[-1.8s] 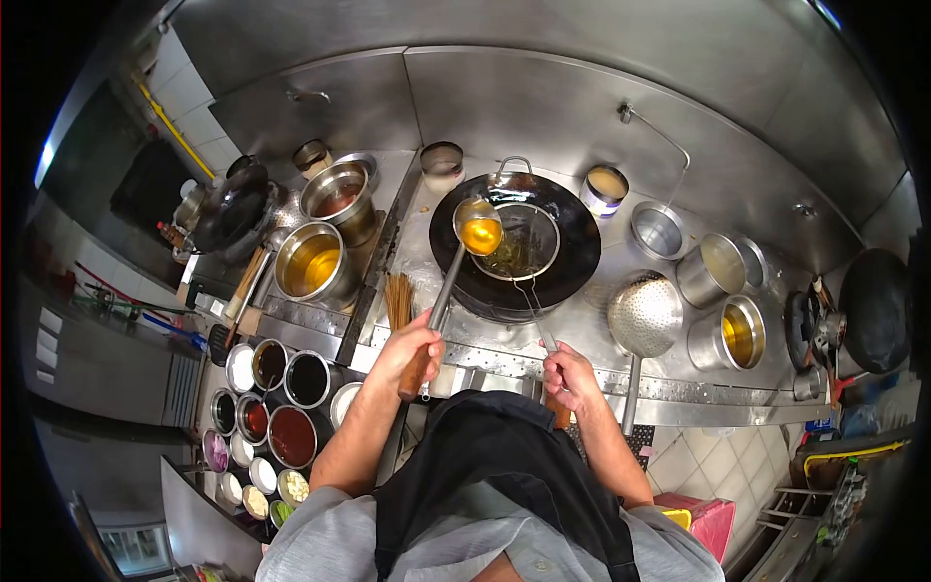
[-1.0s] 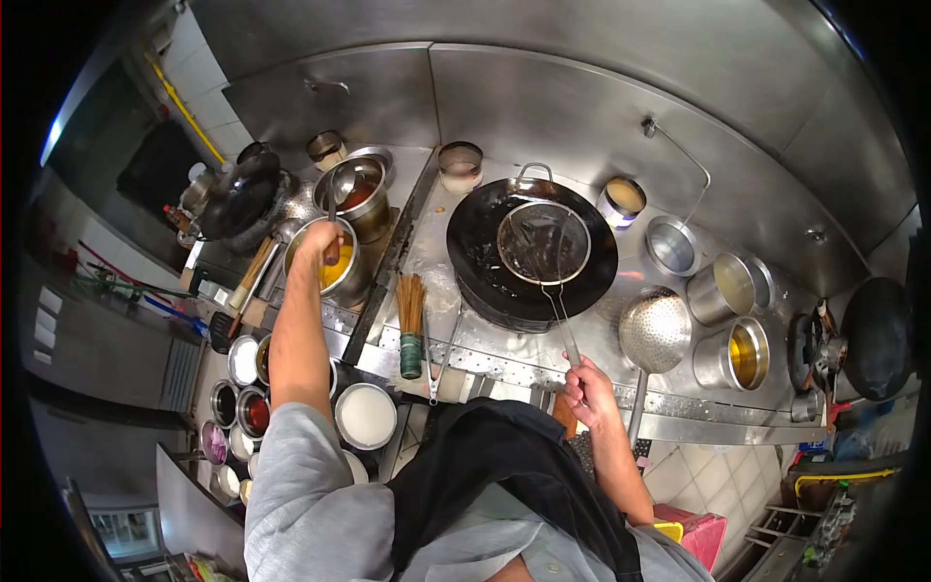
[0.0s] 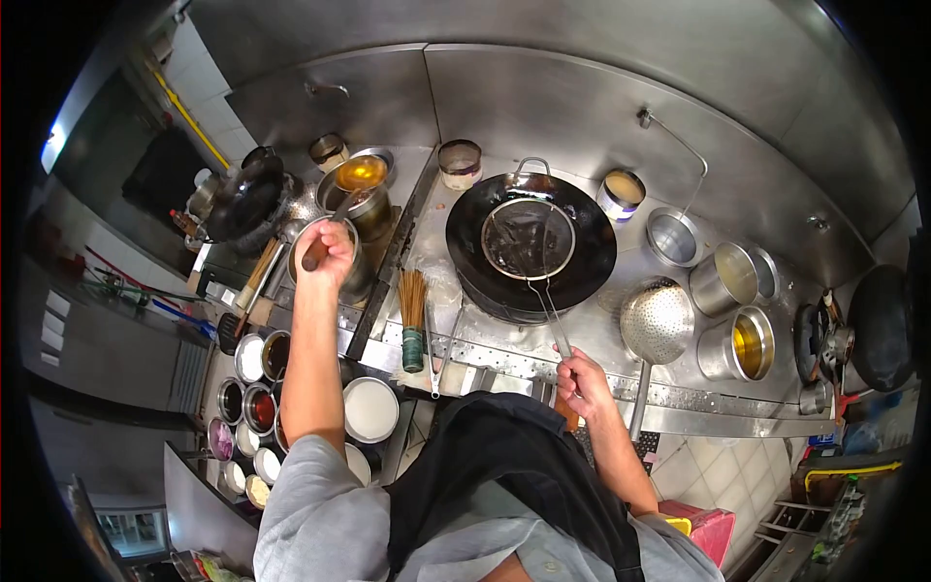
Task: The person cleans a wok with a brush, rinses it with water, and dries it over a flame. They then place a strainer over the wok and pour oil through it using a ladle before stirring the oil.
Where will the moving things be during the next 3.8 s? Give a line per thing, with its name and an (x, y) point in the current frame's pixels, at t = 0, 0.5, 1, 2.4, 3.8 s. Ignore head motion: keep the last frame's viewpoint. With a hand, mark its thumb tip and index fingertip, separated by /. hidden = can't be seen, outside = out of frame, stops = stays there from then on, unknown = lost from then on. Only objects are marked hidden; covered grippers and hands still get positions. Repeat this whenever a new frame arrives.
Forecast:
steel ladle with wooden handle: (345, 204) (449, 258) (457, 243) (342, 200) (359, 209)
left hand: (317, 223)/(320, 226) (408, 308)/(422, 305) (427, 337)/(423, 296) (314, 216)/(316, 217) (364, 267)/(353, 239)

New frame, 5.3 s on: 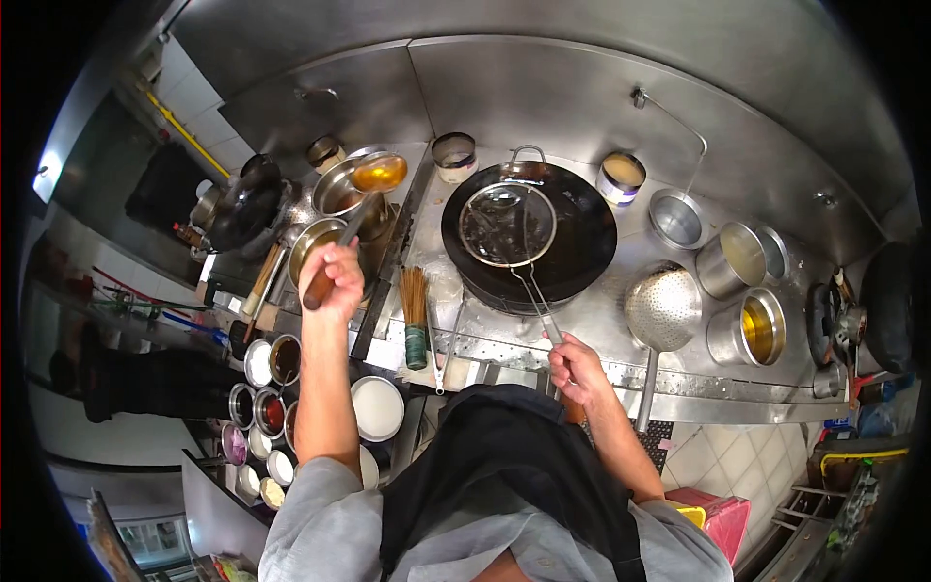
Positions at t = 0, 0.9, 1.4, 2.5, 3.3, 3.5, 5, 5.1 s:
steel ladle with wooden handle: (358, 214) (469, 258) (443, 304) (512, 315) (513, 274) (482, 289) (482, 295) (480, 297)
wire mesh strainer: (508, 226) (557, 228) (411, 155) (343, 181) stops
left hand: (327, 245)/(349, 238) (448, 360)/(447, 321) (434, 378)/(440, 364) (500, 377)/(501, 376) (507, 316)/(504, 318) (476, 340)/(475, 340) (479, 358)/(481, 341) (483, 350)/(488, 346)
right hand: (559, 348)/(550, 336) (585, 353)/(579, 339) (431, 266)/(423, 256) (628, 467)/(626, 464) (619, 489)/(618, 487) (607, 472)/(605, 473) (500, 355)/(494, 355) (495, 370)/(477, 377)

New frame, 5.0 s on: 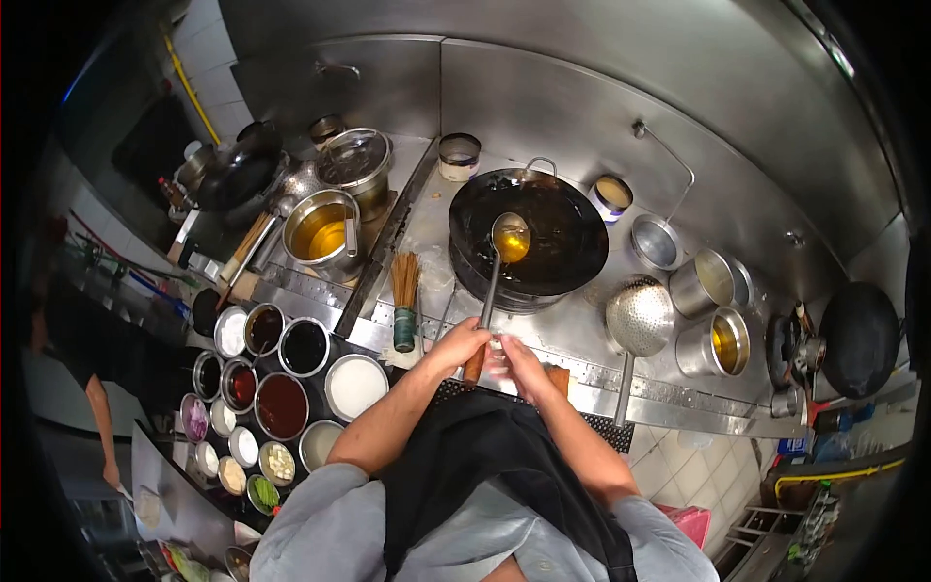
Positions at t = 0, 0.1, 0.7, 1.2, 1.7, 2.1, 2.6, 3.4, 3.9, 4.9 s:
steel ladle with wooden handle: (495, 276) (493, 278) (520, 272) (516, 275) (511, 276) (512, 267) (524, 298) (560, 297) (519, 259) (479, 275)
all-steel oil scoop with flat handle: (351, 236) (351, 236) (351, 234) (295, 238) (282, 236) stops
left hand: (487, 335)/(486, 322) (491, 328)/(493, 326) (336, 246)/(353, 247) (279, 246)/(291, 243) (469, 320)/(487, 330) (488, 325)/(490, 321) (494, 366)/(492, 365) (518, 364)/(517, 357) (477, 323)/(477, 295) (422, 349)/(425, 315)
right hand: (506, 334)/(497, 336) (502, 347)/(481, 355) (543, 312)/(521, 318) (528, 328)/(514, 330) (489, 339)/(480, 343) (555, 398)/(546, 399) (570, 537)/(570, 536) (598, 473)/(593, 478) (564, 381)/(564, 374) (502, 296)/(506, 294)

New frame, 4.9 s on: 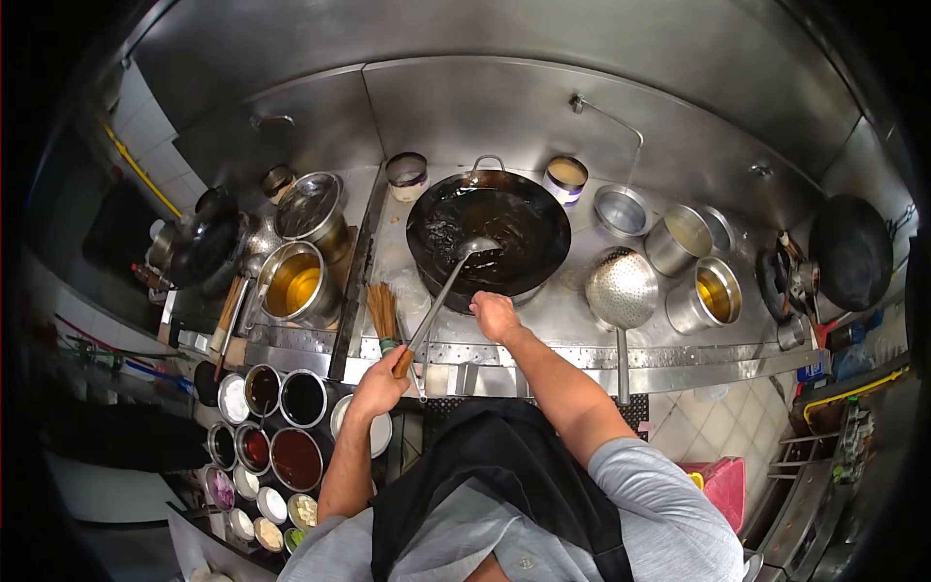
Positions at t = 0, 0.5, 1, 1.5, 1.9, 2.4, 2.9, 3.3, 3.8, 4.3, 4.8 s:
steel ladle with wooden handle: (444, 294) (483, 290) (491, 283) (678, 271) (717, 300) (708, 311) stops
left hand: (406, 378)/(401, 344) (448, 383)/(442, 349) (479, 380)/(462, 348) (645, 347)/(655, 313) (694, 344)/(701, 324) (616, 414)/(615, 399) (446, 528)/(447, 524) (448, 529)/(450, 526) (489, 474)/(494, 467) (449, 533)/(448, 523) (452, 522)/(454, 512)
right hand: (474, 306)/(478, 304) (573, 396)/(569, 392) (619, 495)/(617, 499) (644, 473)/(639, 475) (619, 508)/(614, 512) (633, 478)/(628, 478) (580, 450)/(576, 451) (535, 480)/(529, 481) outside unknown

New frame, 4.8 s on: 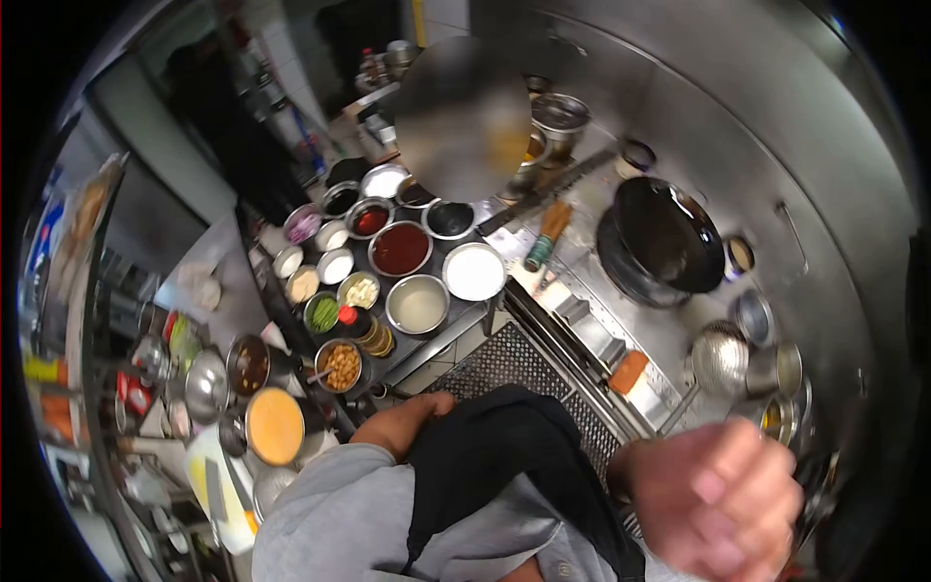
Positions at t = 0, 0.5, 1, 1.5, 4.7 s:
left hand: (450, 412)/(457, 408) (458, 453)/(458, 448) (483, 427)/(479, 422) (479, 389)/(482, 390) (670, 565)/(735, 530)
right hand: (726, 575)/(717, 577) (602, 442)/(601, 443) (618, 460)/(613, 465) (562, 467)/(560, 468) unknown

